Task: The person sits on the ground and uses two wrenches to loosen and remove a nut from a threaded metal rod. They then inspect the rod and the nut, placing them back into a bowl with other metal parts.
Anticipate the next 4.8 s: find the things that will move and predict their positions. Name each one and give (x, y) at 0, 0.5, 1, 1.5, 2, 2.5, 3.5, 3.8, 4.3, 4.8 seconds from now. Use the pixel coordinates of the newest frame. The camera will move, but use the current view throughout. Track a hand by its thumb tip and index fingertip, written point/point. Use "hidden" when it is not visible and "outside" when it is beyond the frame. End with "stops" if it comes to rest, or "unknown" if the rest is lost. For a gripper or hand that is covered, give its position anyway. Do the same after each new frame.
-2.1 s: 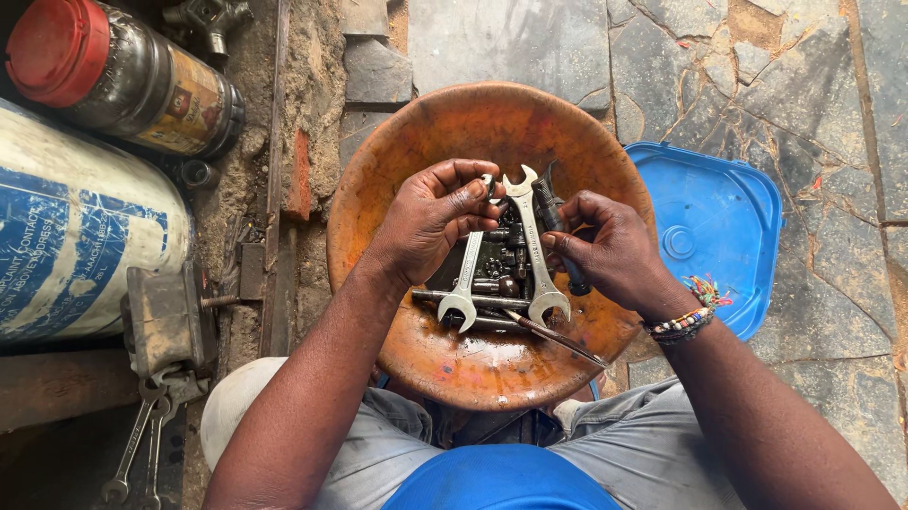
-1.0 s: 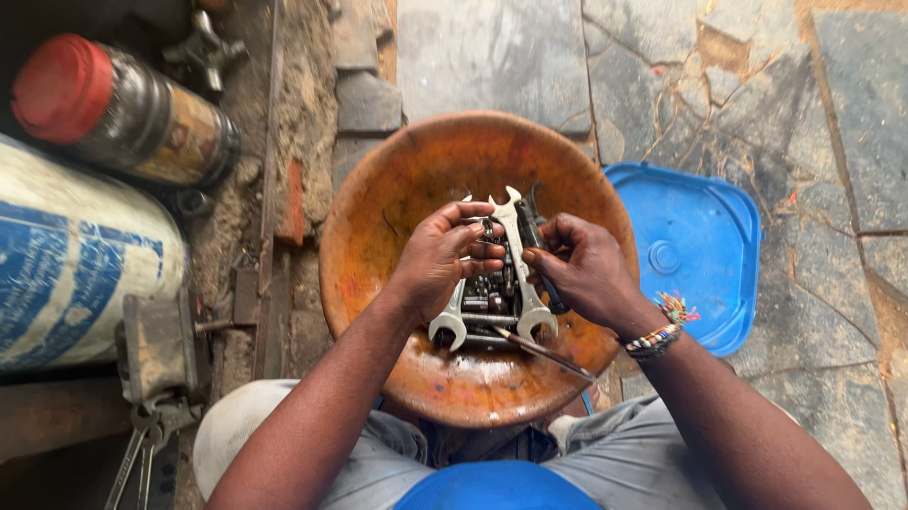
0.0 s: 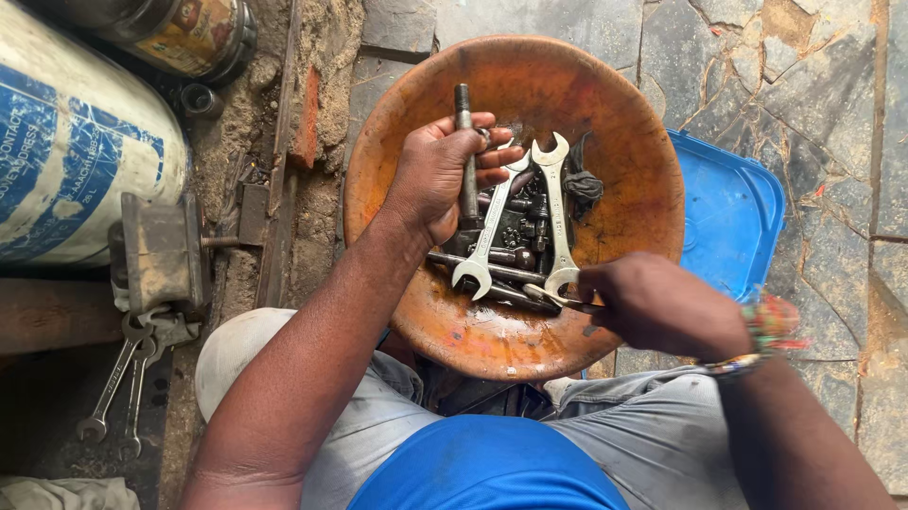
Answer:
dark threaded metal rod: (467, 156) (486, 175) (501, 190) (504, 184) (495, 193) (504, 201) (493, 185) (477, 179) (494, 187) (500, 198)
dirty toothbrush: (579, 306) (547, 247) (570, 167) (574, 180) (614, 174) (585, 174) (584, 194) (536, 237) (587, 205) (609, 168)
left hand: (477, 133)/(486, 119) (496, 136)/(511, 144) (528, 176)/(532, 143) (513, 156)/(523, 128) (504, 153)/(520, 127) (514, 157)/(531, 134) (498, 137)/(520, 120) (498, 144)/(500, 117) (505, 158)/(513, 124) (506, 161)/(519, 132)
right hand: (591, 319)/(588, 302) (543, 240)/(531, 233) (583, 207)/(561, 164) (590, 214)/(560, 171) (617, 201)/(593, 155) (594, 209)/(574, 163) (595, 227)/(567, 186) (559, 255)/(525, 223) (601, 231)/(575, 200) (615, 205)/(588, 158)

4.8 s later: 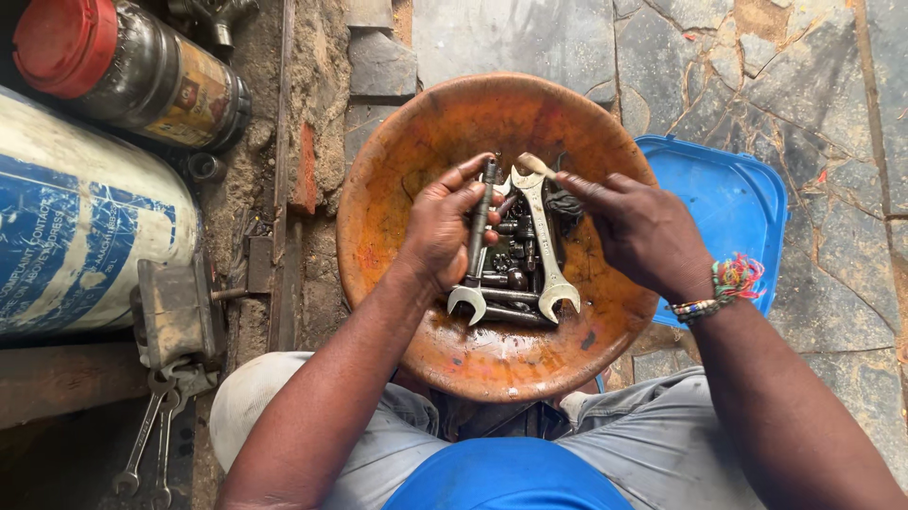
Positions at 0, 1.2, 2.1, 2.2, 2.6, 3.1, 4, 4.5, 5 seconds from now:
dark threaded metal rod: (481, 220) (476, 217) (493, 253) (490, 250) (438, 200) (445, 215) (458, 211) stops
small metal nut: hidden hidden (532, 209) (531, 209) (467, 163) (474, 168) (494, 171) (499, 181) (501, 181)
dirty toothbrush: (572, 183) (563, 176) (574, 178) (576, 176) (553, 255) (559, 209) (547, 223) (537, 234) (553, 246)
left hand: (481, 185)/(491, 157) (465, 176)/(493, 160) (527, 221)/(535, 199) (528, 222)/(531, 204) (456, 160)/(456, 152) (468, 169)/(468, 162) (489, 178)/(494, 154) (494, 186)/(498, 148) (494, 185)/(495, 153)
right hand: (586, 215)/(553, 175) (565, 208)/(561, 199) (539, 210)/(536, 212) (540, 207)/(537, 208) (566, 260)/(547, 245) (587, 242)/(553, 205) (534, 240)/(520, 207) (529, 232)/(511, 247) (540, 220)/(516, 237)

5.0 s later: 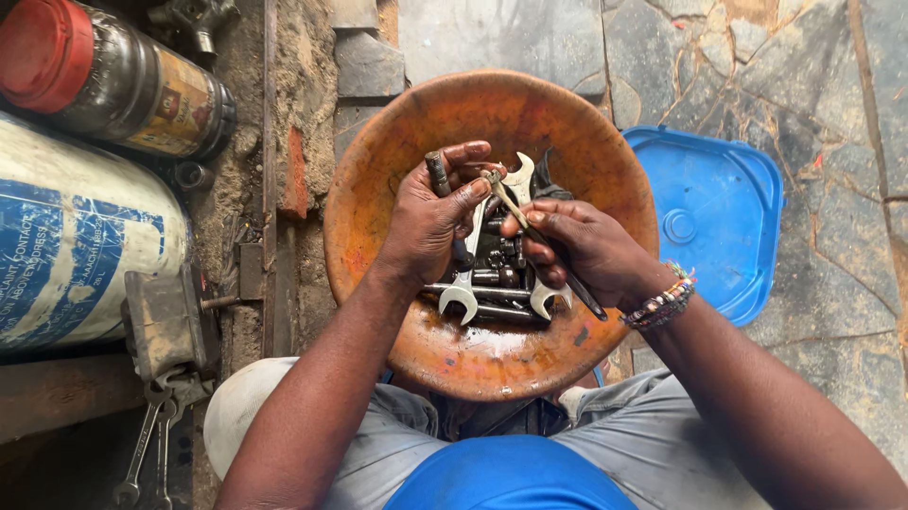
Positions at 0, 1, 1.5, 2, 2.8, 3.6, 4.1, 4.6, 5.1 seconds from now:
dark threaded metal rod: (450, 211) (461, 227) (445, 221) (512, 235) (542, 191) (543, 193) (526, 198) (527, 202) (530, 211)
small metal nut: (488, 178) (490, 181) hidden hidden (476, 178) (479, 182) (465, 189) (467, 186) (467, 200)
dirty toothbrush: (541, 241) (580, 210) (547, 228) (538, 197) stops
left hand: (481, 182)/(481, 150) (489, 189)/(489, 175) (468, 172)/(465, 163) (447, 160)/(439, 150) (467, 175)/(468, 168) (474, 188)/(469, 169) (456, 179)/(456, 182) (457, 180)/(458, 178) (469, 170)/(472, 174)
right hand: (529, 216)/(506, 234) (542, 218)/(530, 199) (525, 230)/(528, 208) (527, 253)/(519, 237) (549, 208)/(554, 180) (549, 211)/(554, 184) (545, 209)/(546, 189) (538, 219)/(545, 196) (533, 229)/(540, 216)

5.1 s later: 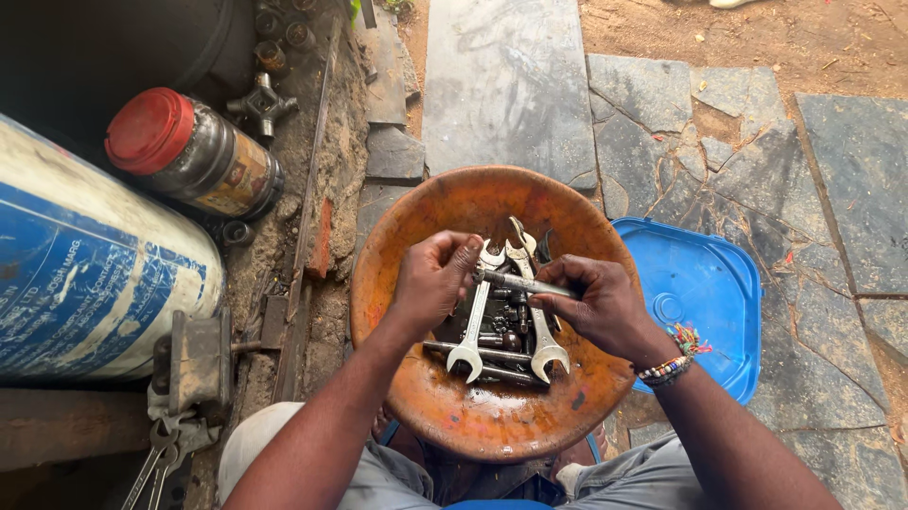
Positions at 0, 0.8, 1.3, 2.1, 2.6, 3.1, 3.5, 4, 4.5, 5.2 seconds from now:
dark threaded metal rod: (532, 286) (553, 275) (550, 271) (548, 274) (548, 273) (549, 274) (548, 272) (545, 273) (546, 277) (543, 284)
small metal nut: (477, 273) (498, 275) stops
left hand: (479, 248)/(481, 252) (491, 272)/(493, 270) (487, 261)/(486, 279) (492, 261)/(494, 267) (493, 284)/(491, 249) (497, 280)/(499, 261) (499, 289)/(500, 259) (505, 298)/(497, 247) (504, 277)/(499, 288) (507, 297)/(504, 256)
right hand: (535, 302)/(541, 291) (556, 287)/(560, 267) (555, 284)/(559, 264) (552, 287)/(556, 267) (552, 287)/(558, 268) (553, 286)/(557, 266) (552, 287)/(557, 266) (549, 286)/(556, 268) (548, 288)/(552, 271) (545, 290)/(544, 281)

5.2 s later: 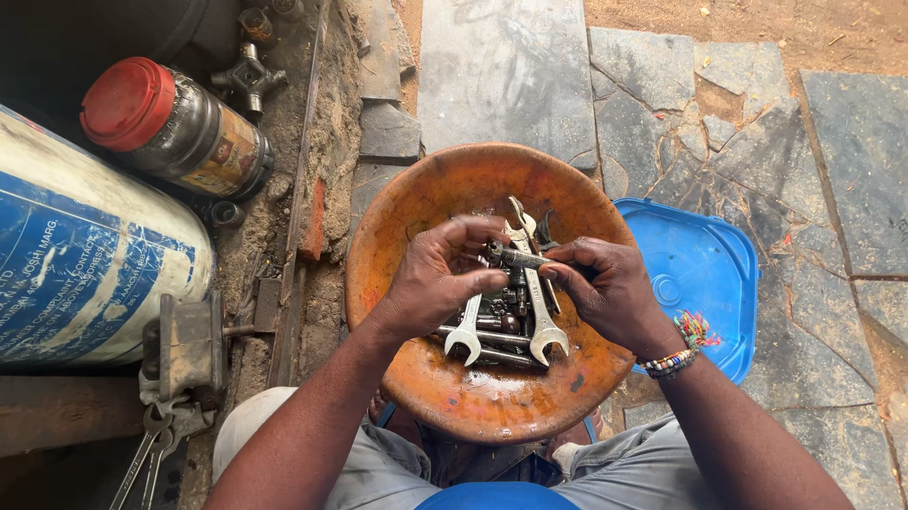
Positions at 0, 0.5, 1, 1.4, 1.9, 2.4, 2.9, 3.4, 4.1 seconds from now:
left hand: (506, 278)/(502, 235) (504, 279)/(492, 223) (505, 274)/(511, 236) (505, 278)/(499, 238) (499, 280)/(505, 250) (507, 278)/(509, 254) (509, 281)/(510, 250) (509, 280)/(506, 248) (511, 270)/(506, 265)

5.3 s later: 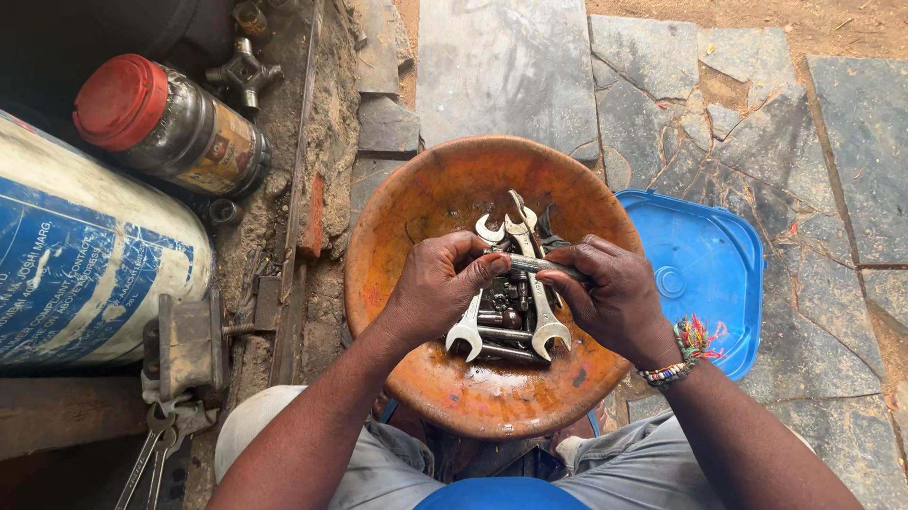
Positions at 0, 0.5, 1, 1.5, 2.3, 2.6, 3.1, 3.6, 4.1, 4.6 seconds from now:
dark threaded metal rod: (543, 266) (539, 277) (533, 278) (524, 284) (526, 287) (526, 280) (527, 269) (526, 278) stops
small metal nut: (501, 259) (503, 260) (496, 255) (493, 254) (496, 256) (493, 247) (499, 240) (494, 249) stops
left hand: (507, 262)/(499, 266) (510, 279)/(507, 250) (501, 278)/(511, 246) (500, 278)/(522, 252) (496, 280)/(521, 254) (499, 269)/(512, 252) (499, 264)/(504, 220) (505, 264)/(498, 247) stops
right hand: (545, 280)/(553, 262) (552, 288)/(542, 292) (543, 295)/(526, 289) (531, 297)/(524, 326) (529, 302)/(528, 327) (518, 294)/(530, 302) (526, 285)/(529, 298) (524, 291)/(528, 308) stops

